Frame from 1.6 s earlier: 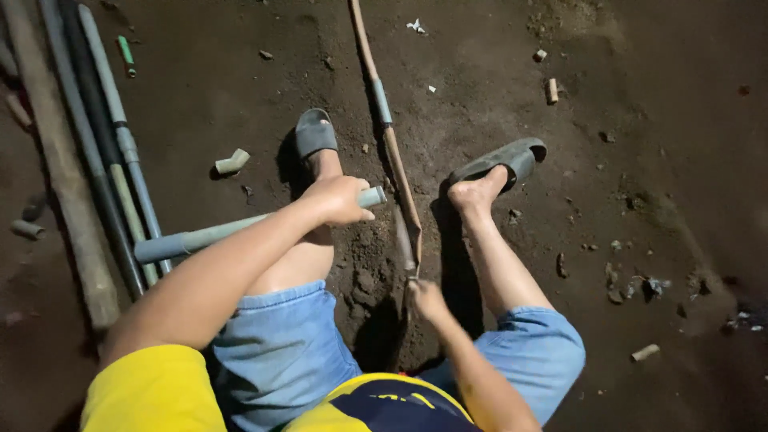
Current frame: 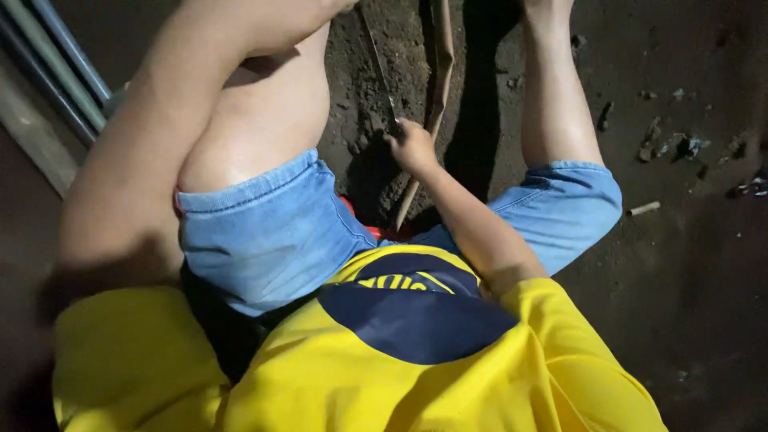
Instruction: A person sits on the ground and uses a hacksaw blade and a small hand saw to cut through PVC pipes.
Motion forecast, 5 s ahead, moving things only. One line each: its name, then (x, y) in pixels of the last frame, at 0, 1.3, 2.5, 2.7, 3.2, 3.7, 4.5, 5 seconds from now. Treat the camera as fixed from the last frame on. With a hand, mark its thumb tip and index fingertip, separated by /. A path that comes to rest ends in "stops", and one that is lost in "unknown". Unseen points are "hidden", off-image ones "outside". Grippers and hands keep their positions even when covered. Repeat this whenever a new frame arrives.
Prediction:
gray PVC pipe with end fittings: hidden (228, 39) (252, 35) (250, 39) (222, 25) (251, 20) (231, 38) (239, 73)
small hand saw blade: (383, 74) (358, 120) stops
left hand: outside/(330, 6) (378, 88)/(374, 53) (392, 95)/(402, 55) (386, 97)/(407, 57) (375, 20)/(365, 2) (394, 23)/outside (383, 58)/(374, 25) (382, 98)/(381, 66)
right hand: (389, 138)/(400, 120) (522, 91)/(529, 95) (471, 90)/(508, 61) (401, 144)/(419, 129) (375, 146)/(390, 141) (354, 138)/(356, 107) (390, 151)/(384, 130) (576, 11)/outside

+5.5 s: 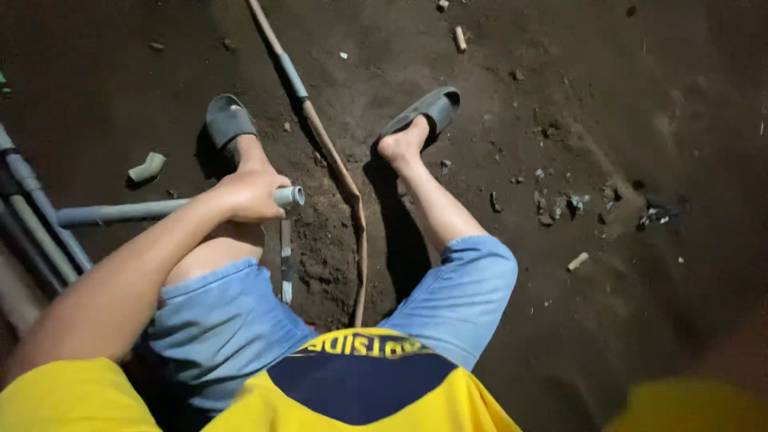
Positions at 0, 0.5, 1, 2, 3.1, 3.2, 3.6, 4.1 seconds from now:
gray PVC pipe with end fittings: (180, 206) (211, 193) (205, 185) (211, 187) (215, 192) (218, 193) (219, 198) (214, 198)
small hand saw blade: (286, 246) (286, 246) (286, 246) (300, 215) (318, 237) (322, 234) (327, 224) (324, 193)
left hand: (279, 222)/(284, 198) (309, 208)/(313, 180) (304, 201)/(307, 180) (307, 187)/(306, 166) (318, 193)/(310, 180) (319, 192)/(311, 182) (323, 188)/(310, 174) (328, 187)/(315, 171)
right hand: (419, 101)/(409, 112) (363, 217)/(363, 209) (305, 271)/(309, 240) (315, 263)/(321, 263) (321, 302)/(333, 293) (326, 289)/(336, 285) (344, 272)/(349, 253) (319, 220)/(327, 228)

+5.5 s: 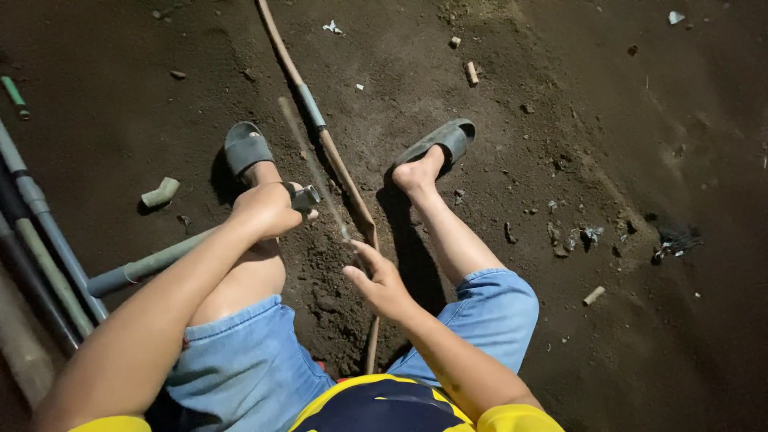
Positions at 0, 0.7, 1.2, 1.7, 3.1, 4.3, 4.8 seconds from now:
gray PVC pipe with end fittings: (204, 240) (205, 241) (187, 254) (193, 255) (182, 253) stops
small hand saw blade: (324, 190) (308, 193) (326, 212) (321, 198) (323, 226) (339, 233) (329, 224)
left hand: (301, 215)/(286, 207) (313, 209)/(295, 192) (308, 217)/(295, 207) (305, 217)/(292, 205) (293, 213)/(280, 203) (305, 216)/(290, 202) (307, 217)/(290, 205)
right hand: (346, 271)/(348, 245) (350, 258)/(341, 231) (361, 265)/(350, 242) (353, 263)/(345, 240) (359, 296)/(352, 279) stops

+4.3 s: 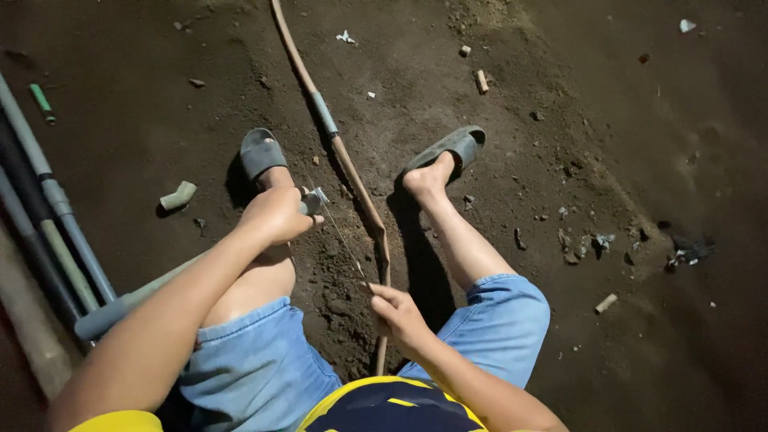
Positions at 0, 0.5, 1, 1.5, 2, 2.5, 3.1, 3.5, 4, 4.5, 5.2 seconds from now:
gray PVC pipe with end fittings: (196, 263) (192, 261) (185, 258) (182, 256) (185, 258) (181, 260) (178, 261) (183, 258) stops
small hand saw blade: (343, 240) (334, 231) (327, 228) (319, 214) (315, 208) (312, 206) (322, 227) (321, 218) (328, 229) (331, 234) (322, 214)
right hand: (374, 297)/(360, 284) (369, 298)/(361, 288) (365, 300)/(356, 286) (356, 286)/(347, 275) (354, 281)/(345, 269) (347, 283)/(345, 272) (364, 300)/(356, 289) (360, 292)/(352, 281) (365, 294)/(356, 284) (366, 295)/(356, 286) (353, 277)/(344, 267)

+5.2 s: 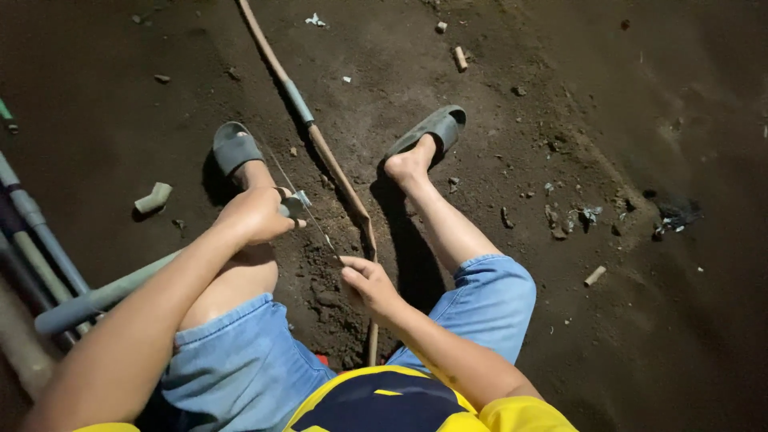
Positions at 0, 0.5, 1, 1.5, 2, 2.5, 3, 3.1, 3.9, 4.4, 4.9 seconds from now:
gray PVC pipe with end fittings: (168, 263) (170, 263) (169, 267) (174, 263) (171, 263) (162, 256) (161, 259) (159, 258) (166, 254) (173, 251) (198, 238)
small hand saw blade: (308, 210) (313, 218) (314, 225) (312, 224) (316, 225) (318, 220) (322, 217) (310, 198) (327, 218) (334, 214) (324, 206)
left hand: (299, 224)/(284, 200) (296, 223)/(275, 213) (292, 222)/(275, 200) (290, 214)/(271, 203) (295, 219)/(274, 208) (284, 207)/(259, 211) (283, 212)/(268, 203) (281, 211)/(270, 197) (282, 205)/(266, 200) (294, 208)/(280, 194) (309, 196)/(289, 197)
right hand: (344, 271)/(334, 261) (347, 270)/(332, 263) (349, 279)/(335, 270) (352, 285)/(339, 279) (356, 292)/(346, 288) (363, 289)/(354, 281) (362, 276)/(349, 276) (348, 259)/(339, 264) (363, 274)/(349, 272) (366, 271)/(356, 264) (357, 254)/(361, 275)

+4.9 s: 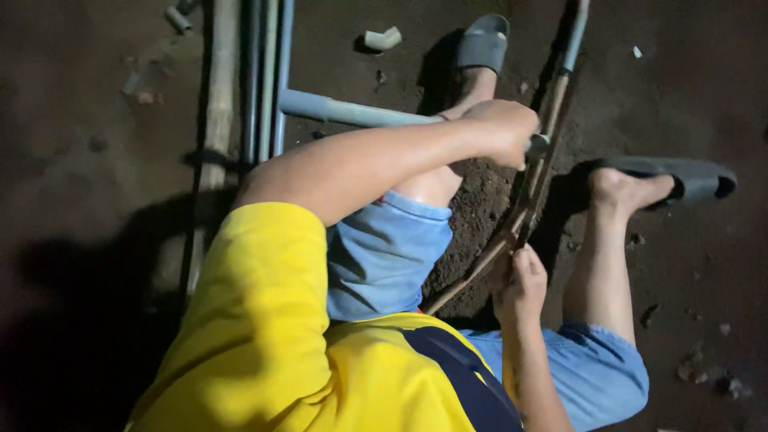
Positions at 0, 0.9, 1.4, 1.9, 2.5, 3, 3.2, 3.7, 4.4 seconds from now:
gray PVC pipe with end fittings: (410, 121) (404, 129) (392, 132) (388, 129) stops
small hand saw blade: (535, 186) (523, 200) (495, 204) (503, 181) (493, 207) (489, 214) (496, 193) (505, 176) (510, 196)
left hand: (525, 165)/(506, 151) (508, 181)/(494, 156) (502, 181)/(485, 156) (493, 181)/(484, 153) (485, 172)/(476, 152) (491, 169)/(483, 141) (491, 182)/(479, 156) (494, 182)/(488, 153) (497, 165)/(483, 134)
right hand: (524, 248)/(507, 265) (504, 256)/(495, 247) (485, 259)/(483, 247) (484, 245)/(477, 232) (483, 270)/(471, 255) (482, 276)/(471, 263) (485, 256)/(473, 243) (488, 243)/(481, 230) (503, 275)/(501, 256)

